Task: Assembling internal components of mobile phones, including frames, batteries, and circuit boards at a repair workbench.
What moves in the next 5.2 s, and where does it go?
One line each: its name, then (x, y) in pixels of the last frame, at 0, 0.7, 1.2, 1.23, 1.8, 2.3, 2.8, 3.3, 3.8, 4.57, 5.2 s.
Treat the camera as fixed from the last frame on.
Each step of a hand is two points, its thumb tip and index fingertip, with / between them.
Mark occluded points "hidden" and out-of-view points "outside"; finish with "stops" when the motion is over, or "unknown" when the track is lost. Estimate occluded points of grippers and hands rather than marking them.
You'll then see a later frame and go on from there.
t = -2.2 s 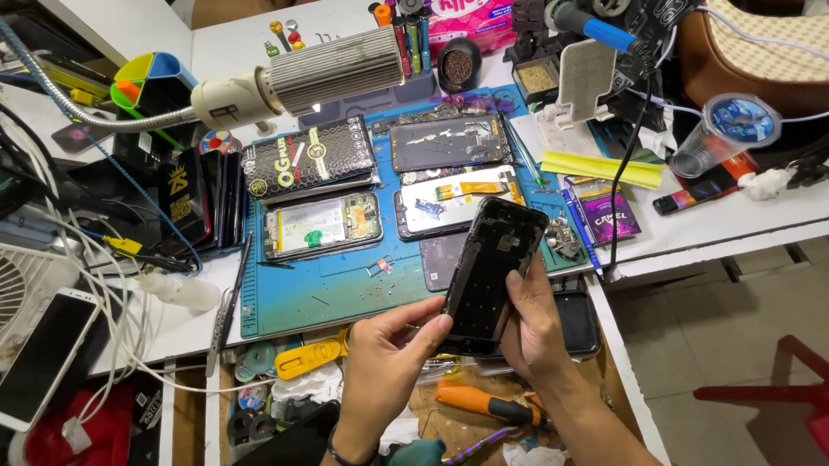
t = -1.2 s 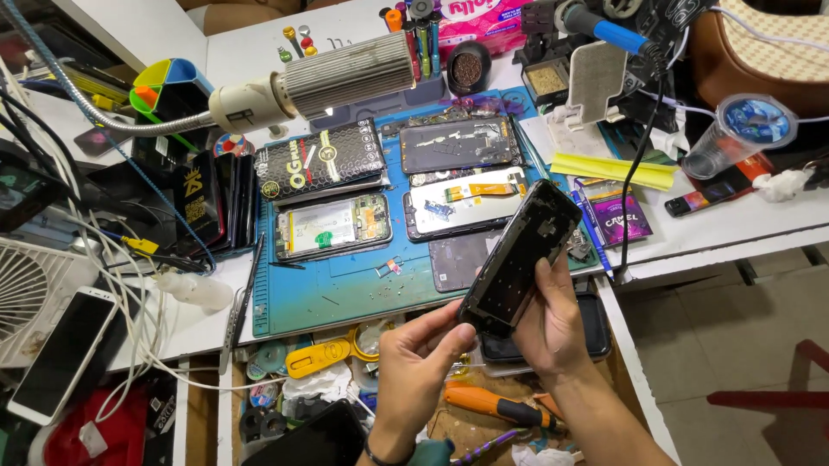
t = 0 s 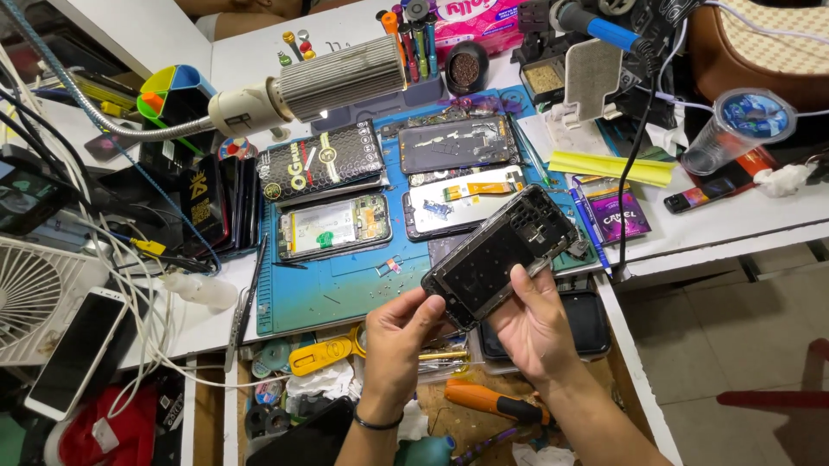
black phone frame: (500, 255) (505, 257) (504, 258) (503, 259) (494, 256) (515, 252) (527, 244) (526, 246) (520, 252) (494, 279) (489, 283)
left hand: (441, 303)/(445, 289) (466, 322)/(472, 327) (458, 321)/(461, 297) (452, 316)/(455, 296) (457, 324)/(407, 267) (481, 309)/(497, 299) (489, 305)/(488, 283) (500, 295)/(494, 271) (500, 312)/(499, 302) (477, 302)/(469, 281) (487, 278)/(490, 261)
right hand: (517, 270)/(509, 235) (521, 272)/(513, 252) (518, 274)/(519, 238) (517, 275)/(517, 239) (506, 275)/(503, 266) (526, 272)/(522, 259) (510, 282)/(553, 228) (513, 291)/(555, 238) (475, 312)/(542, 242) (463, 321)/(520, 280) (459, 313)/(487, 291)

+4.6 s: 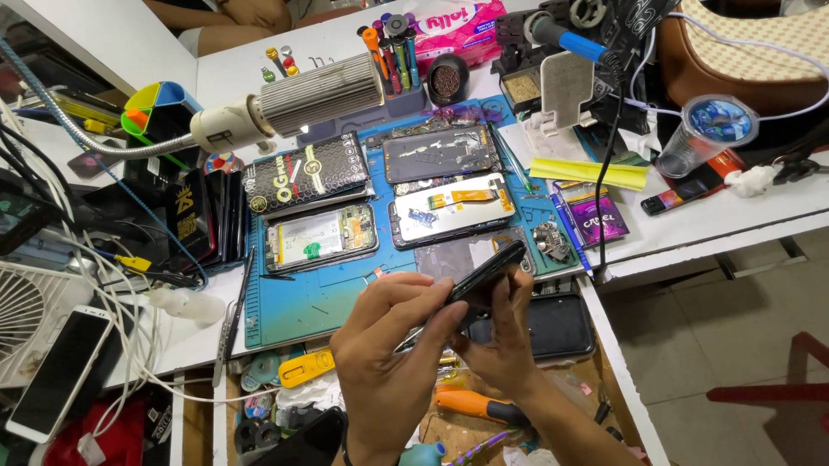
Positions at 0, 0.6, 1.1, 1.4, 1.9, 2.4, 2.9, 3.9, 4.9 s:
black phone frame: (477, 282) (472, 286) (463, 297) (465, 302) (508, 260) (500, 263) (497, 266) (494, 252) (487, 261)
left hand: (459, 306)/(450, 285) (467, 282)/(470, 265) (455, 332)/(420, 270) (436, 328)/(421, 299) (458, 329)/(393, 244) (486, 340)/(482, 337) (490, 343)/(484, 343) (463, 294)/(462, 288) (480, 304)/(457, 274)
right hand: (450, 324)/(502, 282) (446, 317)/(470, 294) (447, 310)/(474, 302) (448, 312)/(488, 297) (460, 308)/(535, 237) (519, 277)/(482, 269) (525, 277)/(474, 281) (475, 294)/(519, 237) (485, 298)/(497, 239)

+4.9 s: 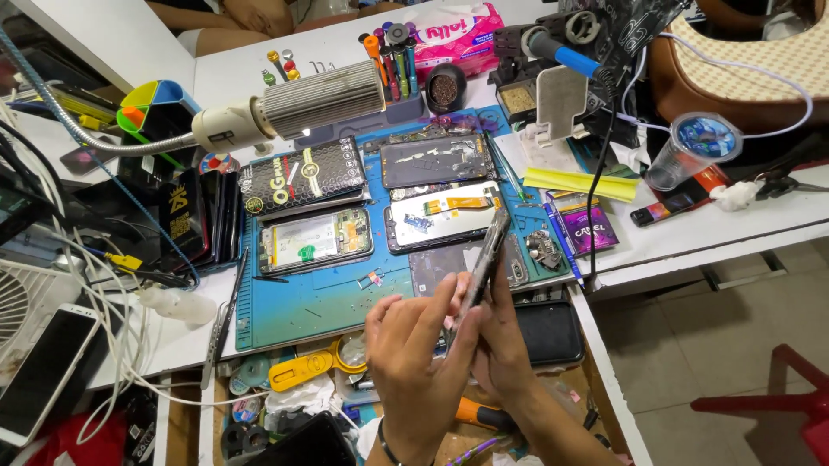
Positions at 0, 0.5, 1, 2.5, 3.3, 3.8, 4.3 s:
black phone frame: (483, 269) (467, 303) (455, 326) (442, 309) (449, 287) (446, 288) (457, 297)
left hand: (476, 311)/(455, 280) (460, 295)/(479, 289) (473, 302)/(463, 301) (292, 357)/(289, 327) (421, 293)/(423, 291) (409, 282)/(414, 290) (285, 283)/(291, 294)
right hand: (480, 305)/(493, 248) (496, 326)/(434, 316) (477, 342)/(446, 302) (446, 335)/(441, 262) (425, 330)/(466, 255) (422, 329)/(464, 254) (463, 317)/(455, 252)

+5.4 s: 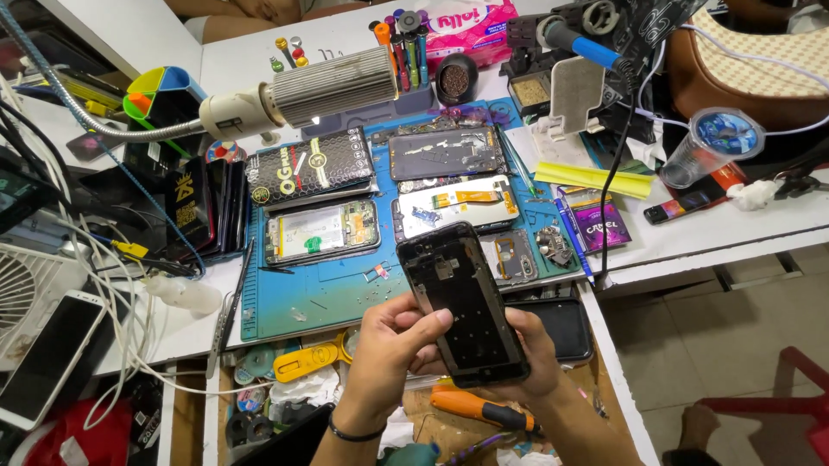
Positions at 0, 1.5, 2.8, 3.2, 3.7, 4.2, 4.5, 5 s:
black phone frame: (461, 304) (522, 274) (485, 306) (483, 302) (488, 296) (489, 293) (502, 291) (489, 300)
left hand: (446, 314)/(445, 319) (478, 338)/(477, 319) (470, 301)/(478, 291) (468, 306)/(467, 278) (469, 314)/(470, 299) (456, 325)/(464, 321) (459, 352)/(461, 337) (453, 326)/(457, 295)
right hand: (505, 308)/(431, 310) (528, 281)/(515, 267) (485, 314)/(465, 291) (486, 307)/(461, 288) (492, 302)/(474, 290) (494, 298)/(478, 285) (506, 298)/(488, 293) (493, 307)/(470, 294)

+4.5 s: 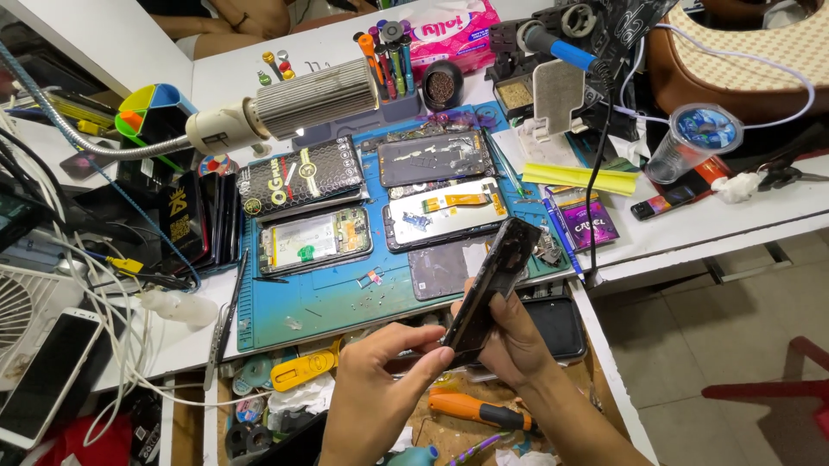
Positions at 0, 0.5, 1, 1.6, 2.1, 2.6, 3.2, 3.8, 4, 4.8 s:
black phone frame: (490, 290) (478, 299) (470, 298) (466, 292) (455, 303) (454, 305) (469, 283) (469, 288) (468, 289) (467, 279)
left hand: (449, 352)/(451, 337) (441, 326)/(445, 296) (439, 301)/(439, 299) (431, 292)/(429, 263) (420, 300)/(419, 300) (418, 305)/(417, 307) (433, 300)/(432, 279) (427, 287)/(432, 291) (424, 285)/(428, 298) (356, 271)/(357, 276)
right hand: (495, 297)/(477, 292) (482, 306)/(460, 294) (468, 308)/(450, 287) (462, 303)/(445, 281) (451, 314)/(436, 296) (450, 318)/(434, 300) (469, 291)/(452, 271) (462, 300)/(448, 283) (460, 300)/(448, 282) (466, 287)/(454, 265)

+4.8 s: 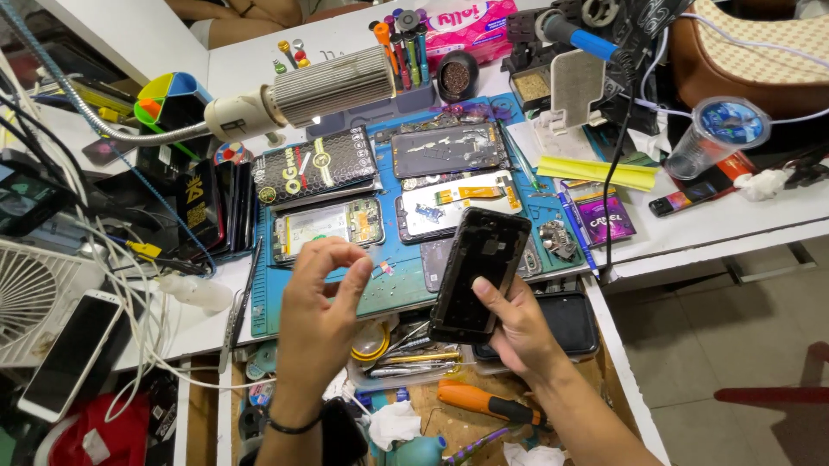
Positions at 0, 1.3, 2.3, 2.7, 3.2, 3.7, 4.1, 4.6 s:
black phone frame: (479, 274) (503, 267) (484, 295) (477, 316) (457, 316) (464, 345) (467, 325) (451, 301)
left hand: (369, 263)/(370, 269) (268, 330)/(255, 281) (456, 309)/(453, 282) (455, 313)/(460, 290) (429, 283)/(438, 277) (430, 341)/(437, 334) (471, 328)/(474, 316) (453, 329)/(421, 227)
right hand: (478, 283)/(466, 260) (514, 270)/(494, 259) (483, 304)/(464, 289) (488, 311)/(476, 327) (457, 331)/(442, 305) (456, 355)/(446, 326) (467, 318)/(446, 309) (454, 308)/(440, 295)

